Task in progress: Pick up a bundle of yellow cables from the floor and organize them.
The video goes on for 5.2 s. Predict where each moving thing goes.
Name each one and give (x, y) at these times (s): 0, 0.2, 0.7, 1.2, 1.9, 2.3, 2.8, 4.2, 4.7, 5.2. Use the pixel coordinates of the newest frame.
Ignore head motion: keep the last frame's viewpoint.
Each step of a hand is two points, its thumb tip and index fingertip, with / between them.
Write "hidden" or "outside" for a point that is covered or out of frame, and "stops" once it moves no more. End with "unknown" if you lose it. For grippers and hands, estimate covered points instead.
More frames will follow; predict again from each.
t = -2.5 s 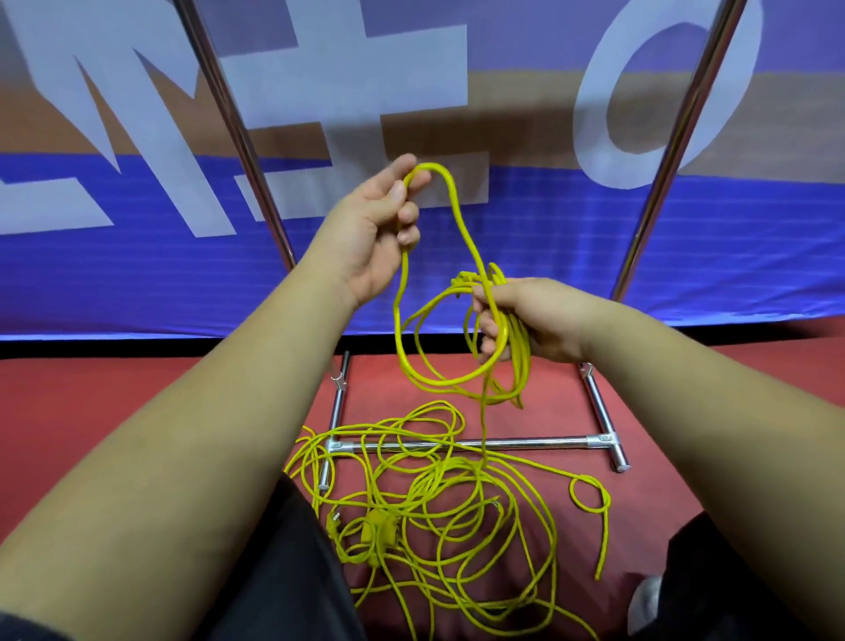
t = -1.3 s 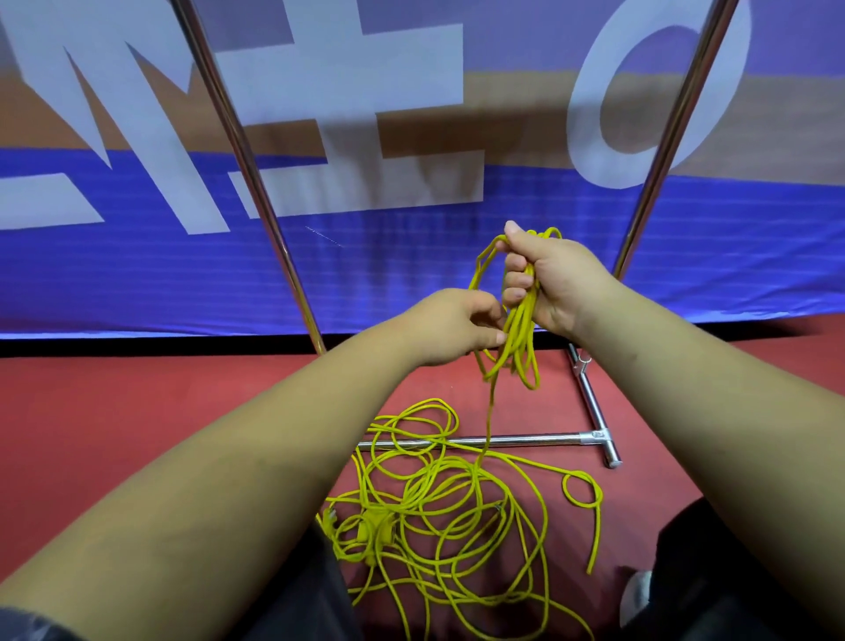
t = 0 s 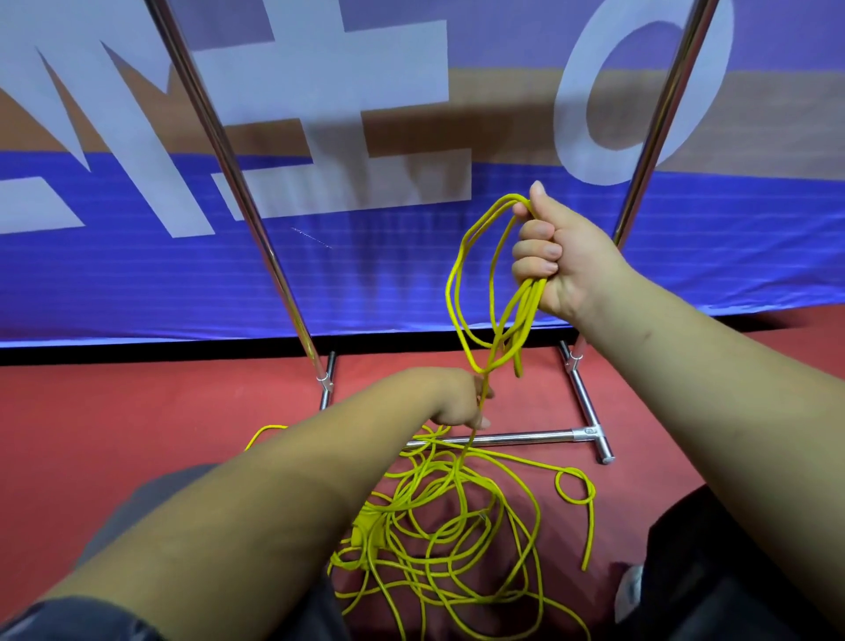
long yellow cable: (499, 297) (508, 295) (510, 266) (511, 294) (499, 325) (508, 334) (499, 344) (518, 283) (533, 290) (495, 327)
left hand: (488, 423)/(486, 393) (469, 424)/(477, 429) (463, 260)/(476, 249) (442, 321)/(459, 316) (486, 343)/(465, 352) (463, 352)/(464, 357) (449, 278)/(450, 262) (462, 304)/(477, 313) (416, 299)/(420, 285) (460, 248)/(449, 249)
right hand: (534, 185)/(520, 211) (545, 181)/(531, 206) (562, 168)/(553, 187) (541, 184)/(535, 208) (491, 226)/(489, 250) (481, 251)/(501, 267) (474, 300)/(474, 302) (554, 211)/(544, 219) (530, 213)/(537, 233) (478, 236)/(476, 265)

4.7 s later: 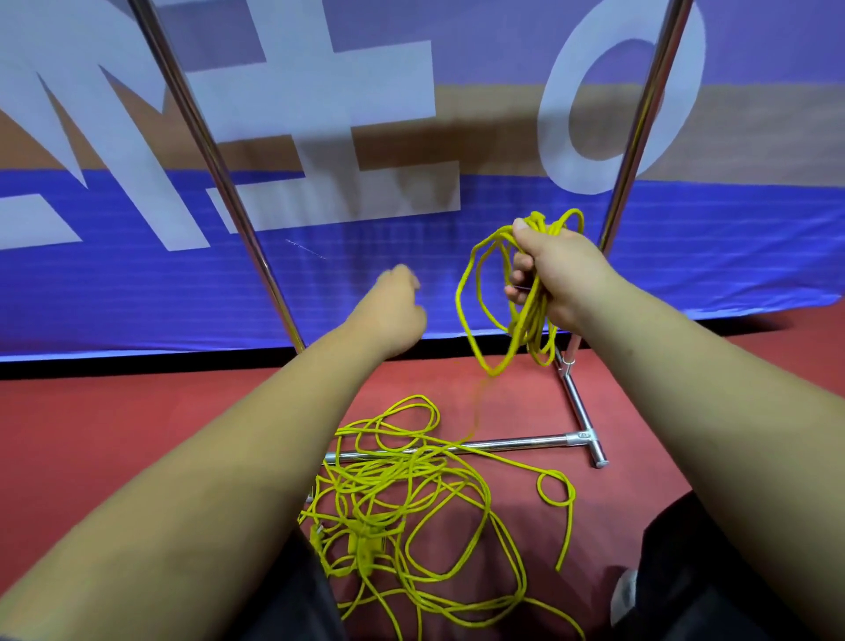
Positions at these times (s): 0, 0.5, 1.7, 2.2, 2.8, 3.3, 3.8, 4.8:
long yellow cable: (518, 297) (480, 334) (447, 318) (448, 234) outside (491, 24) (488, 250) (500, 295)
left hand: (405, 308)/(410, 294) (445, 258)/(435, 259) (396, 224)/(410, 237) (434, 211)/(425, 144) outside outside (453, 204)/(463, 201) (463, 288)/(465, 273)
right hand: (513, 224)/(520, 242) (462, 246)/(462, 274) (432, 271)/(436, 286) (443, 111)/(445, 136) unknown

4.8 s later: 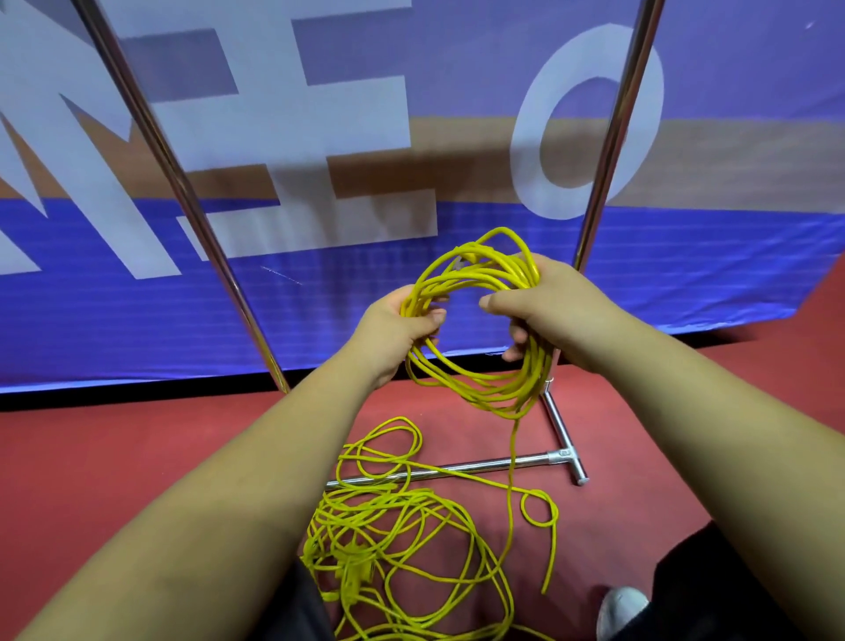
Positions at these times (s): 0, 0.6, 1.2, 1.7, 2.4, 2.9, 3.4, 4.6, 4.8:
long yellow cable: (478, 328) (506, 351) (515, 320) (504, 329) (437, 382) (447, 383) (495, 347) (483, 350) (489, 353)
left hand: (441, 319)/(443, 304) (460, 456)/(432, 431) (447, 501)/(452, 502) (431, 349)/(430, 364) (401, 308)/(401, 314) (380, 411)/(394, 410) (433, 381)/(420, 393) (381, 506)/(393, 516) (372, 490)/(382, 501)
right hand: (482, 302)/(492, 292) (510, 299)/(515, 308) (544, 258)/(561, 257) (515, 281)/(524, 292) (425, 354)/(413, 339) (438, 330)/(429, 334) (521, 267)/(488, 274) (502, 253)/(479, 277) (497, 282)/(475, 287)

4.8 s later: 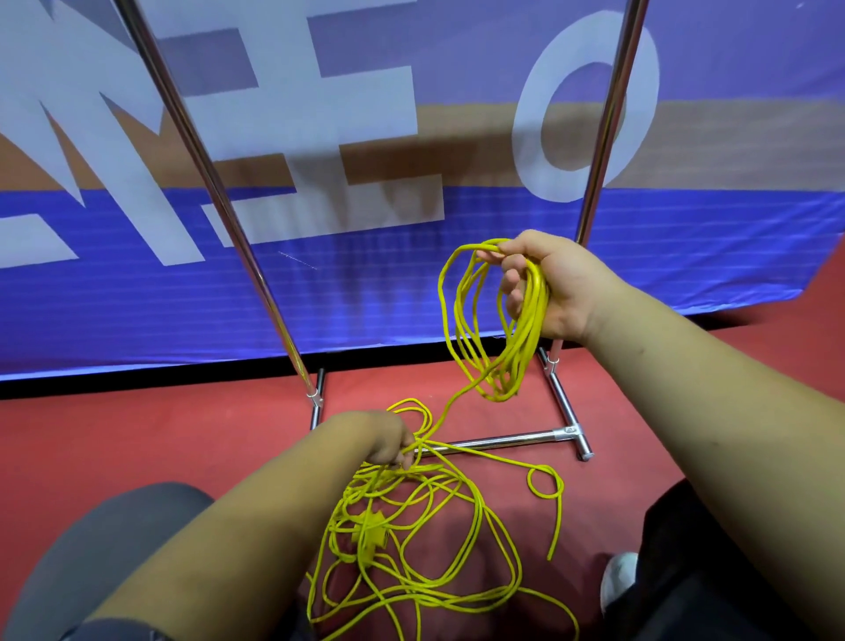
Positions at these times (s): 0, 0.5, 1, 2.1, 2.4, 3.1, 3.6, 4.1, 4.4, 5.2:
long yellow cable: (492, 321) (489, 329) (495, 335) (453, 331) (445, 334) (447, 330) (463, 303) (489, 299) (501, 314) (510, 309)
left hand: (385, 454)/(394, 465) (392, 379)/(388, 390) (390, 285)/(396, 283) (384, 294)/(387, 290) (383, 294)/(399, 282) (375, 308)/(382, 295) (422, 468)/(434, 448) (410, 336)/(419, 346) (390, 273)/(407, 281) (381, 267)/(393, 282)
right hand: (498, 249)/(478, 255) (490, 275)/(479, 272) (482, 268)/(484, 277) (450, 254)/(446, 278) (433, 269)/(428, 293) (438, 266)/(447, 282) (479, 217)/(478, 239) (512, 207)/(514, 229) (501, 223)/(507, 244) (487, 237)/(502, 257)

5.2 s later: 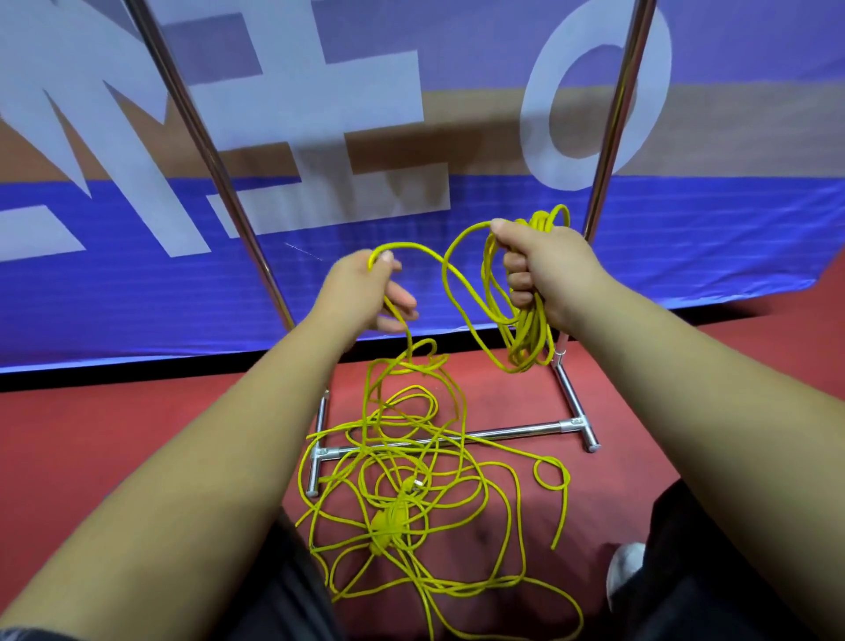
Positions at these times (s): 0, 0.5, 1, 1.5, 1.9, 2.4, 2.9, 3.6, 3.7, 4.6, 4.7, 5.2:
long yellow cable: (518, 297) (465, 324) (443, 347) (473, 328) (526, 306) (522, 311) (435, 369) (455, 368) (456, 373) (442, 341) (440, 345) (423, 348)
left hand: (387, 255)/(399, 271) (361, 211)/(396, 218) (366, 236)/(379, 242) (446, 317)/(450, 322) (391, 304)/(380, 326) (409, 302)/(426, 297) (367, 260)/(391, 264) (447, 325)/(450, 279) (454, 327)/(455, 309) (389, 276)/(390, 272) (389, 303)/(390, 294) (378, 297)/(389, 296)
right hand: (495, 224)/(510, 244) (424, 296)/(431, 318) (414, 315)/(422, 314) (449, 275)/(450, 280) (505, 247)/(521, 260) (500, 249)/(505, 263) (412, 331)/(418, 352) (449, 305)/(447, 308) (452, 316)/(458, 313) (430, 309)/(437, 319) (423, 316)/(430, 328) (414, 320)/(420, 340)

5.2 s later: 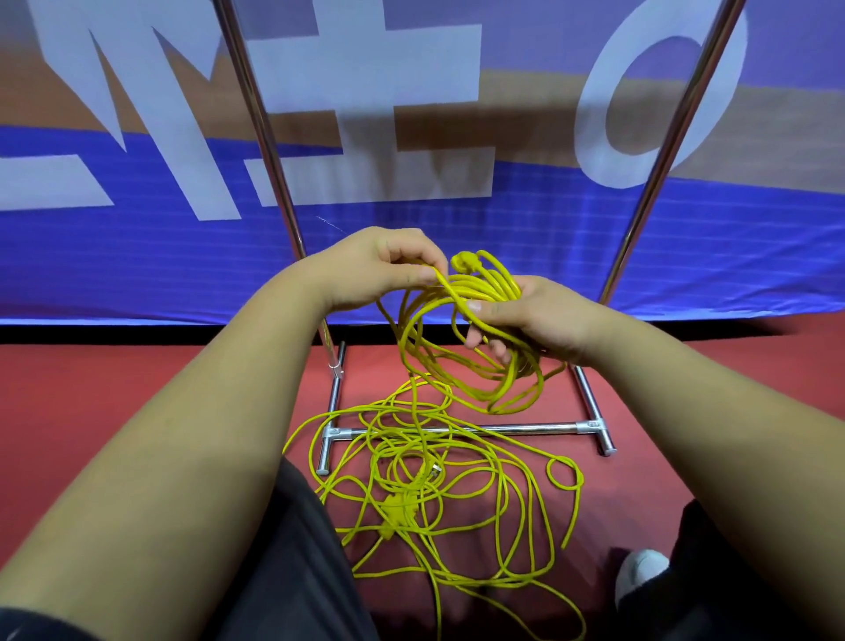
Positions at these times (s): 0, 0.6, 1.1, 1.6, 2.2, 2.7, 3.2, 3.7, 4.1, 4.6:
long yellow cable: (473, 333) (503, 311) (586, 252) (606, 272) (583, 302) (520, 346) (536, 333) (530, 340) (526, 337) (532, 270)
left hand: (430, 277)/(441, 276) (397, 278)/(402, 293) (441, 390)/(426, 398) (448, 397)/(443, 411) (521, 328)/(538, 322) (480, 310)/(456, 307) (442, 282)/(448, 299) (447, 271)/(465, 266) (448, 282)/(473, 263) (444, 390)/(451, 398)
right hand: (466, 304)/(469, 325) (512, 236)/(535, 250) (677, 158)/(670, 171) (677, 180)/(667, 190) (548, 257)/(559, 274) (507, 247)/(510, 283) (519, 281)/(526, 287) (516, 275)/(519, 288) (527, 241)/(527, 276) (598, 174)/(595, 195)

